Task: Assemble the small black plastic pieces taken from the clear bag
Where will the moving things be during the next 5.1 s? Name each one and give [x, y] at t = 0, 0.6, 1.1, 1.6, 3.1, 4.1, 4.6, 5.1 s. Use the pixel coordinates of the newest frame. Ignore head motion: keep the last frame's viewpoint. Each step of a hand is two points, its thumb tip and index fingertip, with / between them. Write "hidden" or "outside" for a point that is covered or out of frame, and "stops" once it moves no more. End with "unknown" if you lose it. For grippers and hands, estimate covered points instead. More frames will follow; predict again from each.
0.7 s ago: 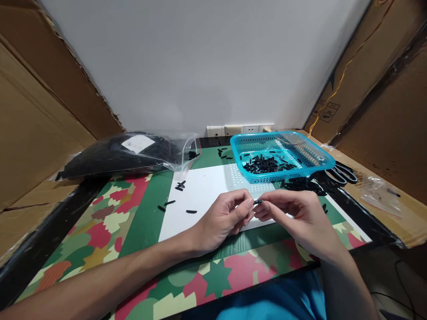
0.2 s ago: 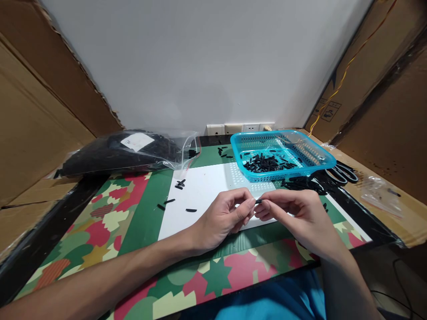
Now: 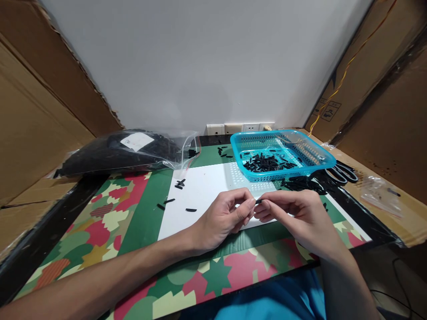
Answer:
small black plastic piece: hidden hidden hidden hidden hidden [230, 223] [241, 213] [255, 200]
left hand: [258, 200]/[249, 216] [258, 198]/[251, 214] [258, 198]/[251, 217] [256, 195]/[246, 214] [255, 196]/[246, 223] [242, 181]/[252, 193] [246, 187]/[253, 202] [254, 195]/[248, 219]
right hand: [263, 204]/[256, 214] [265, 196]/[254, 202] [262, 205]/[255, 212] [266, 200]/[254, 206] [261, 200]/[260, 220] [241, 219]/[244, 232] [248, 211]/[249, 222] [259, 198]/[262, 208]

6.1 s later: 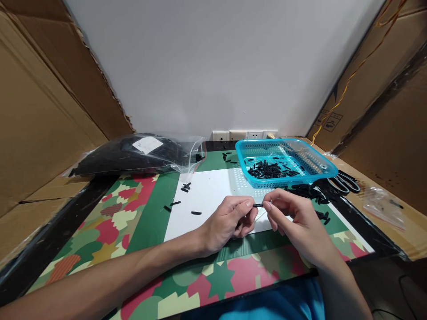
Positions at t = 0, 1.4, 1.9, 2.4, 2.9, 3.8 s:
left hand: [256, 199]/[252, 224] [255, 198]/[249, 214] [254, 197]/[250, 214] [255, 196]/[249, 217] [255, 196]/[250, 217] [241, 181]/[257, 192]
right hand: [263, 202]/[263, 212] [265, 203]/[262, 206] [264, 204]/[262, 207] [265, 202]/[263, 212] [264, 203]/[262, 209] [235, 218]/[226, 221]

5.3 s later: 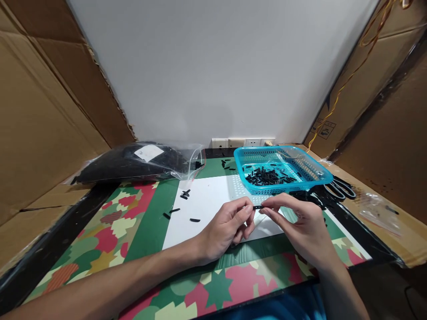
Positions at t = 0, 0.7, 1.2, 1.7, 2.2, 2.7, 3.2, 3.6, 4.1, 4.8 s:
small black plastic piece: [258, 207] [257, 208] [258, 208] [258, 207] [286, 198] hidden hidden hidden hidden hidden
left hand: [255, 203]/[249, 222] [253, 203]/[253, 222] [254, 204]/[255, 219] [256, 204]/[254, 220] [249, 198]/[254, 214] [247, 196]/[256, 210] [254, 202]/[252, 219] [257, 207]/[254, 226] [254, 205]/[250, 224] [256, 206]/[253, 220]
right hand: [264, 209]/[262, 209] [265, 210]/[263, 213] [266, 210]/[263, 214] [265, 210]/[263, 212] [292, 199]/[289, 198] [241, 226]/[234, 237] [262, 218]/[262, 225] [261, 218]/[264, 221] [263, 216]/[263, 217] [265, 211]/[265, 217]

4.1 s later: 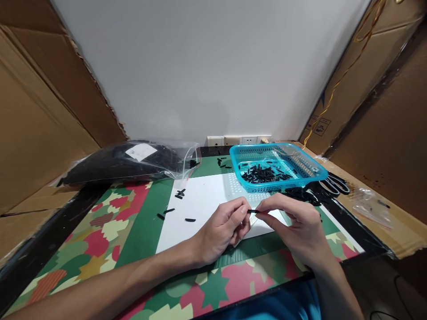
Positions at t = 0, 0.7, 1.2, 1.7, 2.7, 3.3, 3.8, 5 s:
left hand: [250, 204]/[246, 223] [252, 204]/[249, 219] [251, 203]/[247, 220] [250, 202]/[246, 220] [234, 185]/[245, 190] [239, 191]/[246, 189] [239, 192]/[249, 200] [250, 200]/[246, 221]
right hand: [260, 215]/[260, 216] [261, 210]/[262, 216] [261, 211]/[260, 215] [264, 210]/[260, 213] [266, 187]/[265, 179] [238, 220]/[237, 225] [238, 225]/[234, 229] [258, 210]/[253, 210]

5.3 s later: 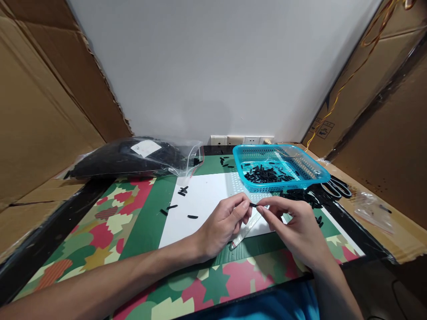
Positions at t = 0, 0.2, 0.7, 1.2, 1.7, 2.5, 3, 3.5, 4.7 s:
small black plastic piece: hidden hidden hidden hidden hidden [230, 226] [233, 218] [249, 207] [255, 205]
left hand: [252, 200]/[248, 218] [252, 200]/[248, 217] [251, 199]/[248, 223] [248, 198]/[248, 223] [250, 199]/[244, 223] [247, 199]/[254, 209] [236, 193]/[246, 190] [245, 194]/[248, 204] [252, 202]/[249, 218]
right hand: [260, 209]/[255, 215] [260, 206]/[255, 210] [260, 205]/[253, 211] [259, 205]/[255, 214] [259, 205]/[261, 220] [275, 181]/[277, 188] [240, 221]/[236, 221] [250, 212]/[246, 210] [259, 208]/[253, 209]

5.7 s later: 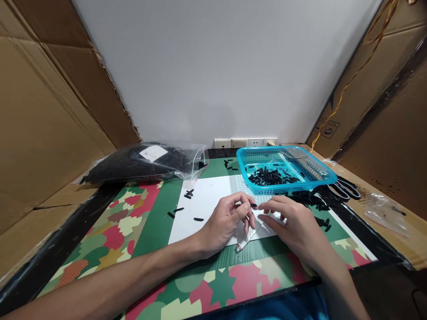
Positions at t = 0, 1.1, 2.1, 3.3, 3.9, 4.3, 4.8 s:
slim silver craft knife: [251, 232] [335, 207] [315, 222] [290, 255] [287, 255] [288, 257] [310, 242]
left hand: [254, 203]/[252, 215] [259, 211]/[260, 221] [258, 209]/[262, 217] [259, 209]/[264, 216] [257, 207]/[262, 216] stops
right hand: [262, 214]/[257, 214] [312, 207]/[322, 207] [286, 217]/[286, 219] [268, 221]/[264, 230] [266, 220]/[262, 229] [264, 216]/[259, 225] [268, 215]/[269, 217]

